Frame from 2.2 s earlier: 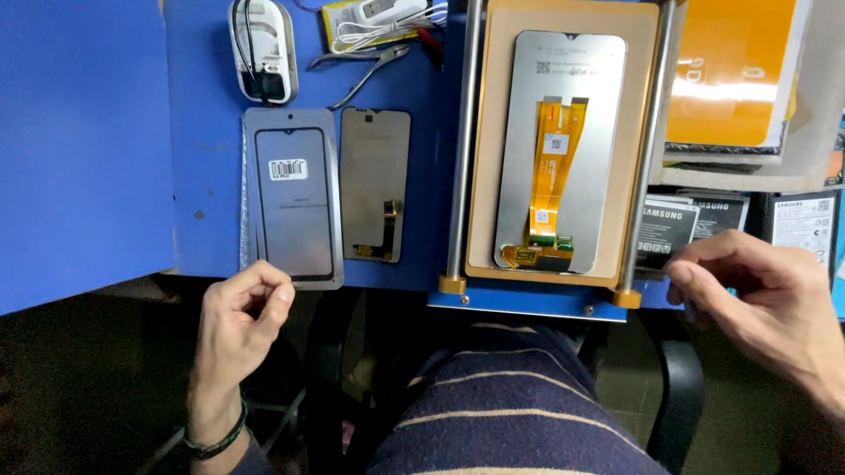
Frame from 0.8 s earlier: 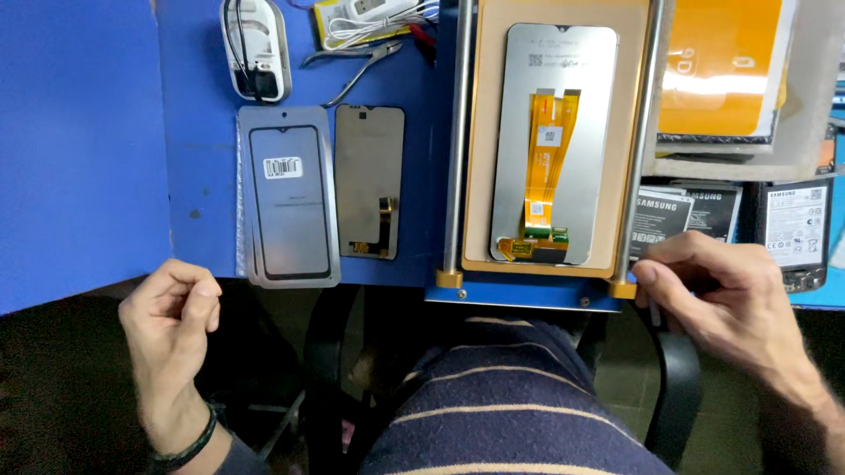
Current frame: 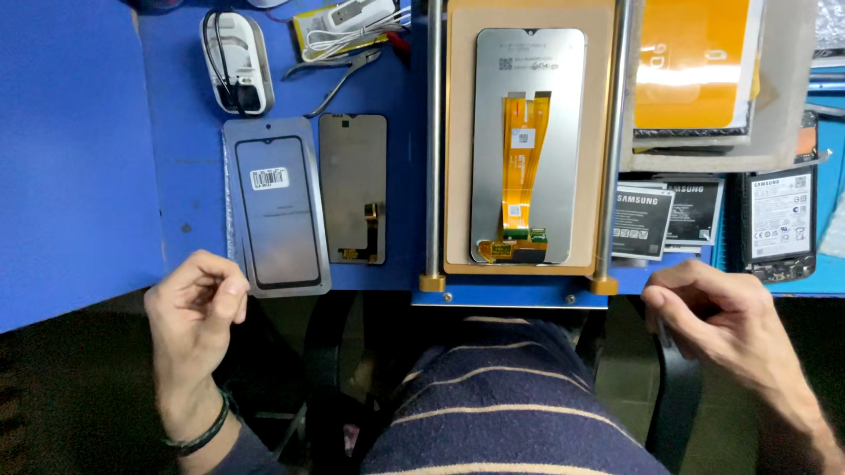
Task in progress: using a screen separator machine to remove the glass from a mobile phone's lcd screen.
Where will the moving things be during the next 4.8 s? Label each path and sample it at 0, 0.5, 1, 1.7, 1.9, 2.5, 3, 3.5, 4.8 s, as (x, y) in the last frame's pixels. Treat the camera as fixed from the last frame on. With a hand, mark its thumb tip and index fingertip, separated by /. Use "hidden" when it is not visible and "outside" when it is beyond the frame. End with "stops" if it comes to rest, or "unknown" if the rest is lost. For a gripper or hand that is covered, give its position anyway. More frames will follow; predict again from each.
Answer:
thin metal cutting wire: (449, 269) (495, 265) (530, 264) (570, 268) (580, 265) (502, 263) (445, 270) (420, 268) (543, 259)
left hand: (250, 274)/(250, 294) (318, 269)/(312, 288) (380, 262)/(371, 279) (390, 263)/(387, 277) (375, 273)/(370, 287) (288, 301)/(285, 321) (242, 313)/(241, 336) (194, 287)/(204, 306) (391, 265)/(380, 281)
right hand: (653, 301)/(654, 313) (681, 322)/(678, 329) (697, 325)/(696, 331) (780, 301)/(768, 311) (775, 275)/(766, 322) (691, 251)/(687, 256) (640, 259)/(645, 267) (631, 279)/(635, 293) (703, 326)/(703, 333)

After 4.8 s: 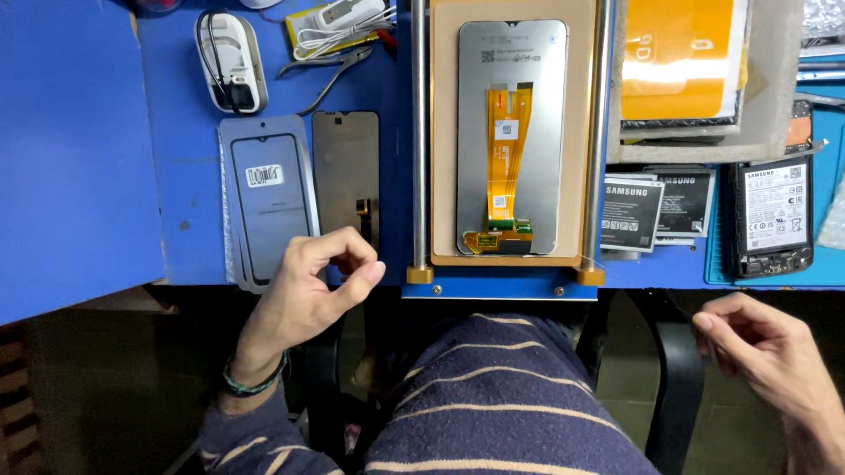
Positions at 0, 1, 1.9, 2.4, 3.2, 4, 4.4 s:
thin metal cutting wire: (541, 257) (576, 260) (520, 263) (450, 259) (416, 255) (428, 261) (429, 263)
left hand: (388, 264)/(377, 280) (392, 266)/(384, 278) (307, 286)/(305, 302) (258, 279)/(260, 296) (225, 277)/(228, 289) stops
right hand: (706, 324)/(707, 332) (767, 298)/(764, 321) (682, 339)/(681, 329) (616, 344)/(634, 345) (590, 332)/(595, 339) (612, 331)/(615, 338) (614, 335)/(615, 343)

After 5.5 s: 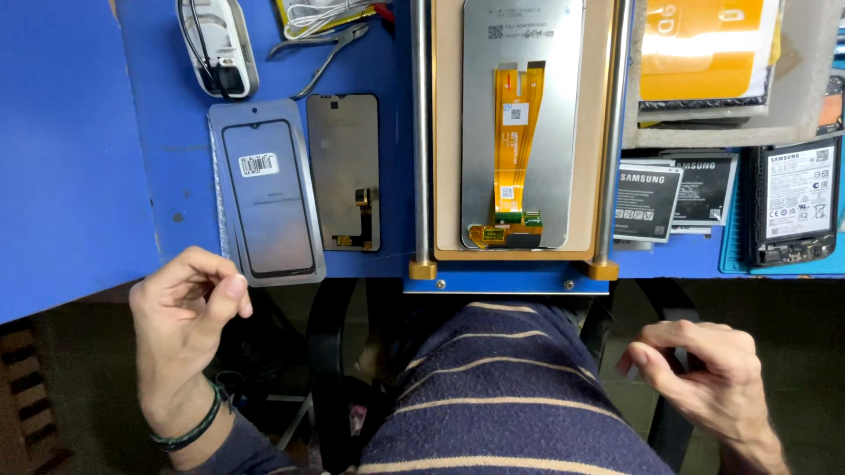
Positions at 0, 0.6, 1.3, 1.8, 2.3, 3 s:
thin metal cutting wire: (456, 251) (493, 248) (524, 251) (546, 252) (545, 273) (480, 279)
left hand: (253, 271)/(249, 289) (309, 235)/(301, 254) (343, 237)/(331, 250) (360, 246)/(350, 256) (381, 244)/(369, 254) (355, 251)/(349, 264)
right hand: (632, 356)/(638, 362) (658, 364)/(658, 375) (671, 371)/(672, 380) (693, 380)/(694, 389) (714, 382)/(717, 389) (717, 382)/(719, 392)

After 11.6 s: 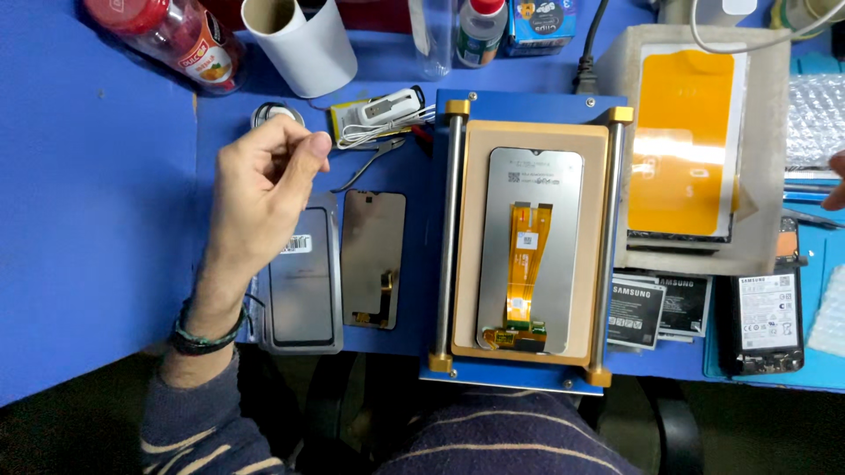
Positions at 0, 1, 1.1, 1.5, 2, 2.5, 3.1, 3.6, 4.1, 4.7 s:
thin metal cutting wire: (581, 158) (575, 177) (575, 178) (572, 176) (582, 166) (571, 177) (568, 175) (559, 174) stops
left hand: (326, 148)/(320, 178) (353, 152)/(341, 176) (352, 151)/(344, 174) (353, 151)/(346, 172) (351, 147)/(346, 170) (350, 150)/(343, 172) (352, 154)/(346, 174) (345, 149)/(339, 173) stops
right hand: (808, 183)/(808, 174) (784, 183)/(815, 216) (784, 176)/(805, 210) (779, 187)/(798, 205) unknown

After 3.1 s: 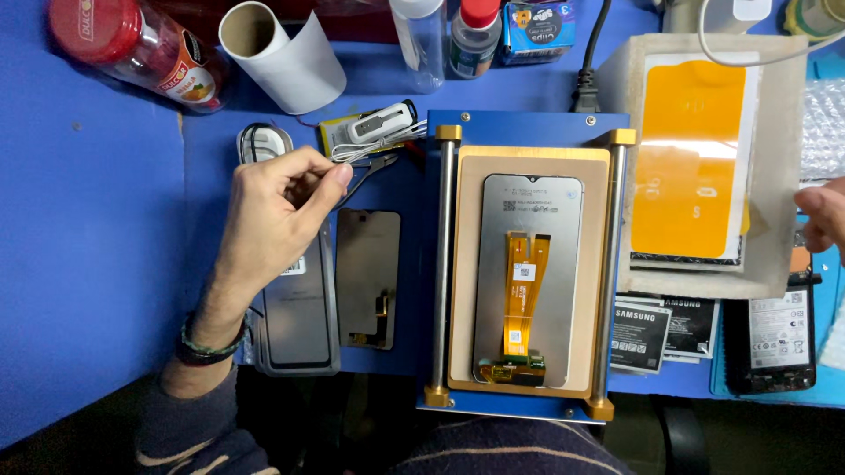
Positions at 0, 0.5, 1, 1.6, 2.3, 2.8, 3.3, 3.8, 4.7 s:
thin metal cutting wire: (574, 181) (565, 181) (560, 180) (558, 181) (567, 184) (559, 182) (499, 185) (586, 192) (485, 191)
left hand: (349, 172)/(343, 192) (341, 167)/(336, 192) (338, 168)/(335, 194) (339, 169)/(337, 193) (351, 177)/(345, 199) (335, 185)/(330, 208) (286, 187)/(286, 208) (375, 188)/(364, 206) (281, 198)/(276, 221)
right hand: (785, 192)/(815, 231) (781, 192)/(793, 208) (782, 190)/(799, 213) (778, 196)/(794, 227) (782, 201)/(801, 232) (760, 180)/(779, 204) (709, 195)/(723, 205) (786, 227)/(797, 252) (692, 197)/(707, 203)

